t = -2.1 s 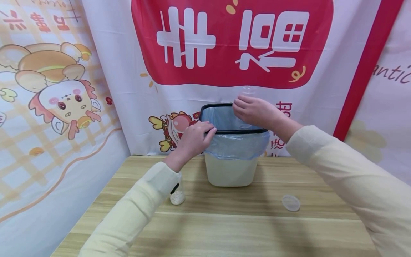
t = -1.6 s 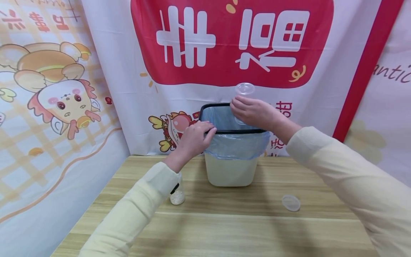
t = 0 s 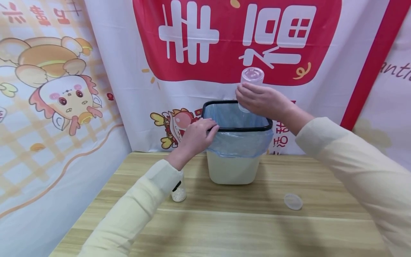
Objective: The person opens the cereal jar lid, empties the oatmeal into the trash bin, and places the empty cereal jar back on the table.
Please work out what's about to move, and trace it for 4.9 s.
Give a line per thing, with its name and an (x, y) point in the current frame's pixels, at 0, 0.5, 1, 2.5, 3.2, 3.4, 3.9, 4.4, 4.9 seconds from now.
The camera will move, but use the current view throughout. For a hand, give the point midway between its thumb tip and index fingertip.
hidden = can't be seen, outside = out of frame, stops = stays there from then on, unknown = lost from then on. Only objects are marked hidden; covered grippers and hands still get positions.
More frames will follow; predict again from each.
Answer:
empty clear plastic jar: (249, 90) (247, 104) (245, 104) (254, 98) (258, 102) (261, 102) (269, 102) (279, 110) (285, 123)
right hand: (247, 96) (245, 104) (244, 103) (253, 99) (259, 100) (262, 103) (269, 106) (277, 116) (279, 127)

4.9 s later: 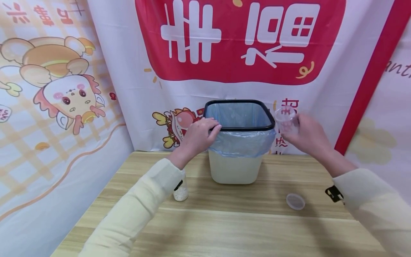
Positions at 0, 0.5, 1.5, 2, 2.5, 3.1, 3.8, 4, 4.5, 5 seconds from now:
empty clear plastic jar: (288, 123) (288, 138) (289, 165) (288, 171) (288, 174) stops
right hand: (281, 127) (282, 139) (283, 163) (283, 169) (283, 170) (283, 173) (284, 173) (285, 172) (290, 174) (290, 181)

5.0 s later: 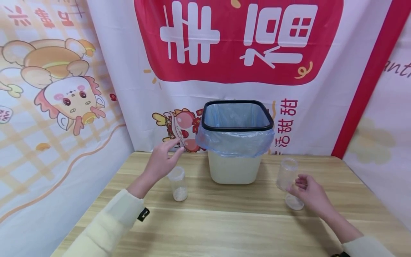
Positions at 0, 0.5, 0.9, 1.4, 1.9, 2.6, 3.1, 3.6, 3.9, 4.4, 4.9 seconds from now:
clear jar with oatmeal: (179, 185) (179, 185) (179, 185) (179, 186) (179, 186) (181, 186) (190, 190) (205, 197) (211, 200) (220, 202) (227, 205)
translucent round jar lid: (177, 173) (177, 173) (177, 173) (176, 173) (177, 173) (182, 173) (193, 176) (211, 184) (219, 187) (230, 191) (238, 195)
left hand: (179, 143) (171, 159) (170, 170) (175, 179) (177, 184) (181, 184) (189, 189) (203, 197) (210, 200) (219, 204) (224, 207)
right hand: (289, 181) (279, 190) (272, 195) (265, 197) (259, 198) (254, 197) (247, 194) (238, 190) (233, 190) stops

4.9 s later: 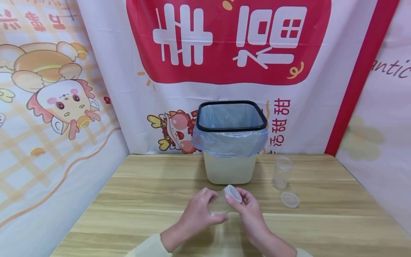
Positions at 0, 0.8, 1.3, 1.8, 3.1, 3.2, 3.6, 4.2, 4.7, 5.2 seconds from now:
clear jar with oatmeal: (221, 204) (223, 208) (222, 212) (223, 206) (223, 208) (223, 209) (223, 213) (223, 206) stops

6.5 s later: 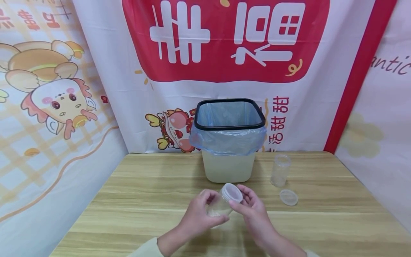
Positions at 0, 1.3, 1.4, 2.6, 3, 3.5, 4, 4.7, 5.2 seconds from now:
clear jar with oatmeal: (220, 205) (219, 212) (220, 214) (220, 208) (220, 211) stops

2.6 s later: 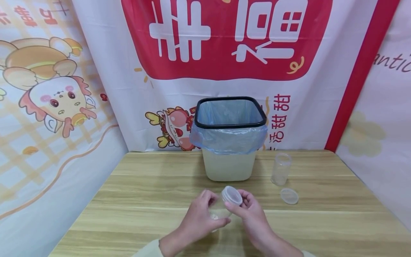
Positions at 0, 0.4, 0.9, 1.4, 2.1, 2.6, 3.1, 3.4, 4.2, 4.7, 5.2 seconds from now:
translucent round jar lid: (232, 196) (232, 196) (231, 194) (233, 196) (232, 197) (233, 192) (241, 187) (249, 183) (271, 180) (280, 193) (282, 201)
right hand: (227, 196) (228, 196) (229, 194) (229, 195) (228, 196) (230, 192) (237, 186) (246, 183) (265, 179) (273, 193) (277, 203)

